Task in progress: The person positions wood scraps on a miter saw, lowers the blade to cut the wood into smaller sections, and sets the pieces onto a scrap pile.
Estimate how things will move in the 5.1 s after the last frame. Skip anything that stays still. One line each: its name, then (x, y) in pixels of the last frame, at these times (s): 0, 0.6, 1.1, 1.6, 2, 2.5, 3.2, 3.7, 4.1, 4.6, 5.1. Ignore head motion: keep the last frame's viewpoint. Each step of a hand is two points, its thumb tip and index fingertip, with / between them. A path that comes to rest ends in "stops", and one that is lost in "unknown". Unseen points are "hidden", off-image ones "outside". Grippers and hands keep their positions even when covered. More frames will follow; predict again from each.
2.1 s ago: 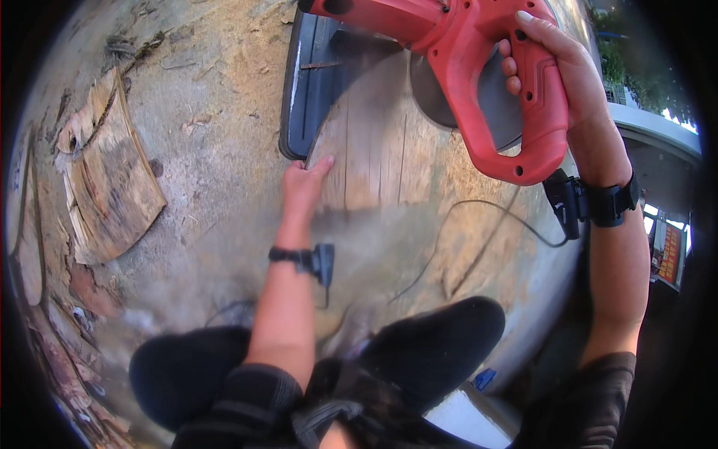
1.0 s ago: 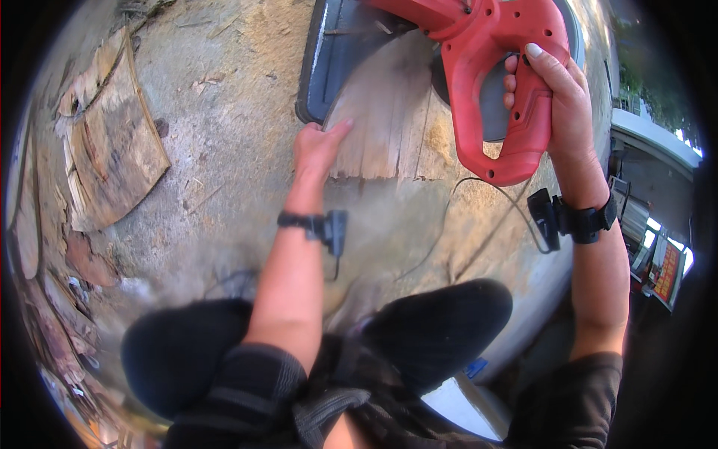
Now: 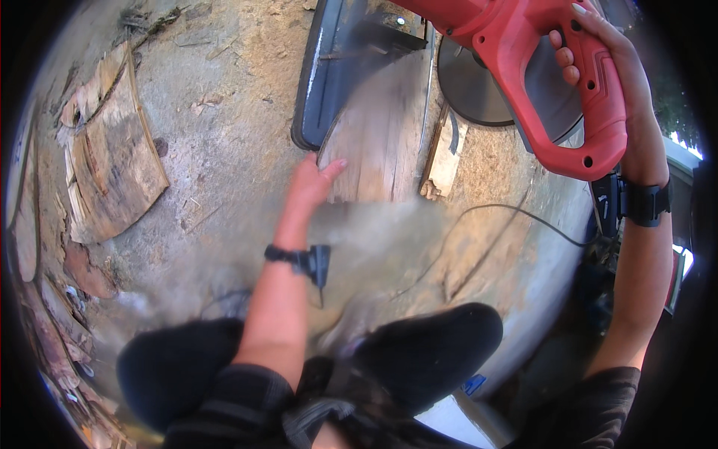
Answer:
red miter saw: (510, 39) (512, 42) (501, 56) (486, 67) (477, 73) (449, 81) (528, 17) stops
pale tapered wood board: (379, 140) (398, 141) (404, 141) (402, 141) (398, 141) (383, 143) (377, 142) (366, 141) (366, 135) (350, 129) (342, 129)
plain wood strip: hidden hidden hidden hidden hidden hidden (436, 145) (429, 132) (447, 149) (499, 290) hidden
left hand: (342, 160)/(325, 154) (368, 155)/(354, 157) (376, 153)/(356, 160) (375, 147)/(353, 158) (373, 145)/(352, 158) (376, 144)/(358, 162) (354, 151)/(340, 154) (342, 149)/(314, 133) (333, 144)/(319, 117) (318, 136)/(299, 114) (312, 138)/(299, 112)
right hand: (580, 5)/(544, 13) (577, 4)/outside (569, 23)/outside (548, 39)/(524, 36) (527, 55)/(509, 52) (468, 97)/(470, 92) (502, 205)/(497, 200) (400, 174)/(425, 165) (431, 180)/(427, 176) (501, 314)/(496, 308) (679, 245)/(670, 213)

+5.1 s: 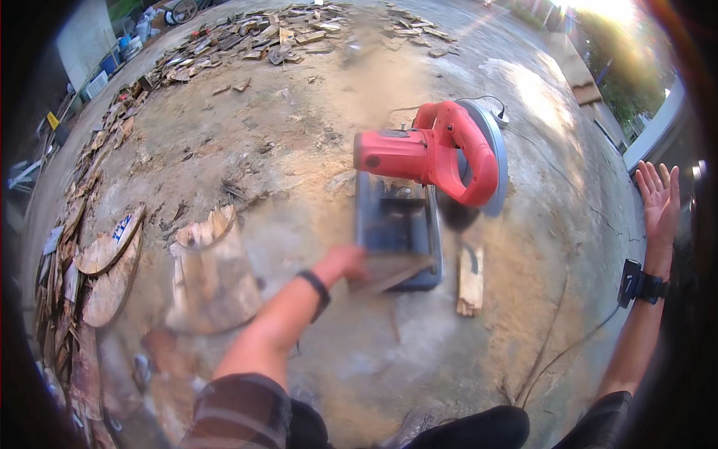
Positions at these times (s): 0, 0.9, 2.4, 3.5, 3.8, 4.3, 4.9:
pale tapered wood board: (387, 272) (481, 307) (631, 205) hidden hidden hidden hidden
wood strip with black mark: (470, 278) (470, 278) (470, 278) (476, 260) (475, 259) (522, 339) (540, 62)
left hand: (367, 279)/(357, 264) (459, 313)/(452, 317) (456, 348)/(448, 342) (360, 316)/(349, 311) (331, 324)/(320, 313) (357, 304)/(351, 293) (353, 296)/(351, 284)
right hand: (669, 176)/(650, 169) (482, 347)/(454, 334) (645, 248)/(633, 236) (455, 300)/(481, 283) (449, 303)/(473, 283) (517, 383)/(509, 371) (615, 173)/(600, 152)

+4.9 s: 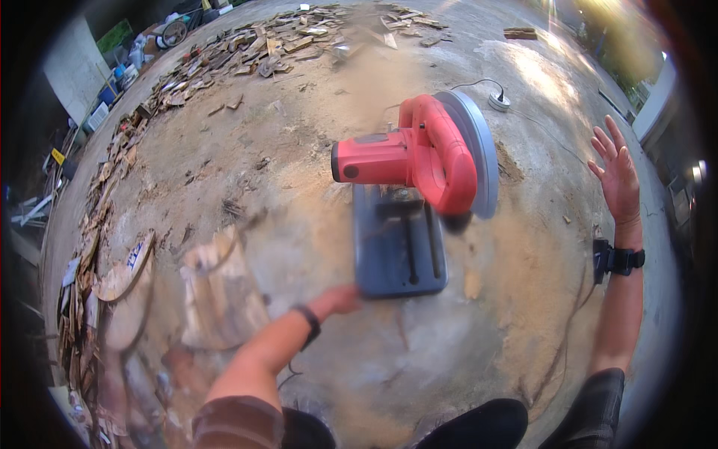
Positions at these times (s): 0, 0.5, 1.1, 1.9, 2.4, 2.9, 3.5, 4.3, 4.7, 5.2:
large weathered plywood panel with black arc: (222, 297) (222, 297) (222, 297) (226, 297) (231, 295) (217, 290) (197, 278) (276, 288) (305, 321) (334, 322)
left hand: (358, 303)/(357, 291) (367, 311)/(362, 308) (325, 316)/(326, 319) (212, 335)/(219, 338) (216, 333)/(220, 333) (191, 324)/(195, 320) (210, 292)/(189, 279) (217, 292)/(211, 285) (247, 302)/(239, 297) (268, 315)/(263, 309)
right hand: (624, 152)/(605, 129) (590, 285)/(587, 258) (417, 426)/(394, 404) (388, 401)/(372, 382) (375, 393)/(361, 374) (363, 382)/(350, 365) (280, 336)/(273, 292) (331, 338)/(332, 319) (369, 352)/(365, 335) (390, 346)/(384, 330)

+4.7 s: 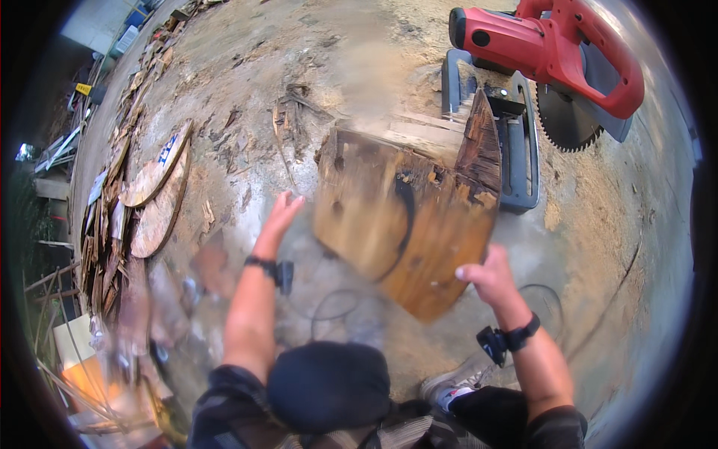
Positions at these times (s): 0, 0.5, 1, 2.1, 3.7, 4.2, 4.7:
large weathered plywood panel with black arc: (406, 213) (414, 225) (414, 229) (461, 221) (474, 198) (459, 182) (476, 164)
left hand: (299, 195)/(287, 190) (322, 212)/(314, 205) (312, 222)/(308, 224) (377, 249)/(397, 237) (410, 219)/(418, 221) (390, 165)/(393, 170) (416, 145)/(415, 150)
right hand: (457, 268)/(452, 247) (470, 265)/(462, 244) (483, 249)/(463, 240) (475, 297)/(478, 260) (540, 247)/(545, 243) (487, 248)/(481, 248) (643, 213)/(634, 177)

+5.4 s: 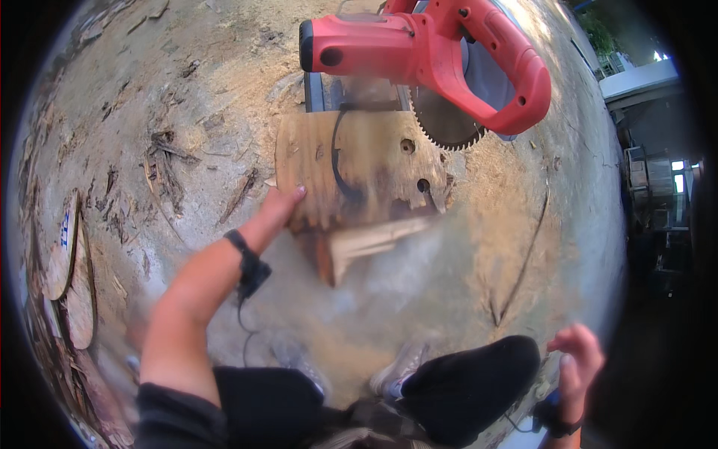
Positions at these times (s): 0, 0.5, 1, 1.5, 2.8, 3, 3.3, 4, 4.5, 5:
red miter saw: (440, 62) (440, 62) (434, 62) (438, 65) (461, 70) (457, 85) (450, 102) (447, 113) (438, 124) (425, 130)
left hand: (303, 186)/(304, 184) (306, 181)/(302, 180) (304, 186)/(298, 184) (311, 183)/(297, 183) (317, 182)/(297, 188) (316, 179)/(297, 185) stops
right hand: (556, 354)/(566, 325) (535, 396)/(530, 334) (535, 51)/(501, 53) (492, 34)/(464, 42) (466, 13)/(473, 38) (461, 45)/(466, 64) (457, 69)/(460, 88) (454, 101)/(455, 116) (439, 138)/(440, 149) (417, 176)/(421, 171)

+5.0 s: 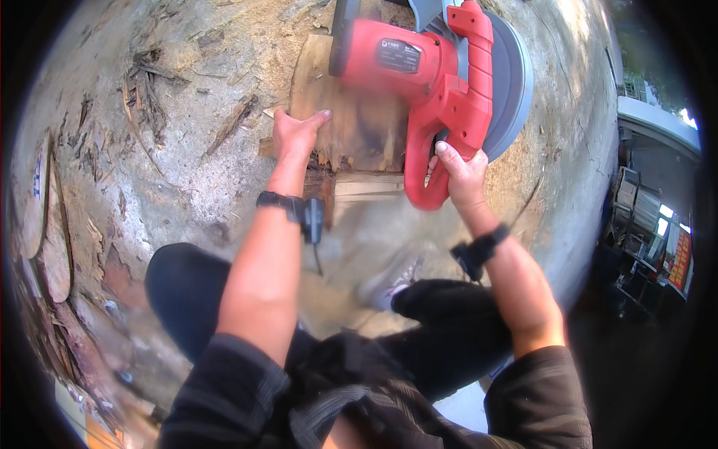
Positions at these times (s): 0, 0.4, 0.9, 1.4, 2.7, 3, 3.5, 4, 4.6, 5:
red miter saw: (443, 90) (501, 65) (514, 64) (513, 63) (474, 79) (458, 85) (443, 86) (522, 68) (515, 60) (510, 73)
large weathered plywood panel with black arc: (353, 123) (365, 119) (384, 121) (388, 121) (390, 127) (386, 129) (374, 130) (391, 119) (410, 117) (418, 124)
left hand: (319, 115)/(288, 112) (313, 117)/(290, 112) (346, 120)/(309, 116) (360, 130)/(322, 120) (370, 122)/(329, 119) (370, 123)/(331, 117) (366, 122)/(325, 115) (356, 118)/(324, 115) (394, 131)/(366, 121) (403, 130)/(372, 124)
right hand: (434, 147)/(437, 141) (551, 50)/(541, 73) (574, 34)/(540, 43) (564, 35)/(546, 57) (499, 108)/(489, 117) (474, 128)/(469, 133) (436, 145)/(436, 138) (582, 39)/(552, 46) (578, 33)/(547, 43) (573, 39)/(534, 23)

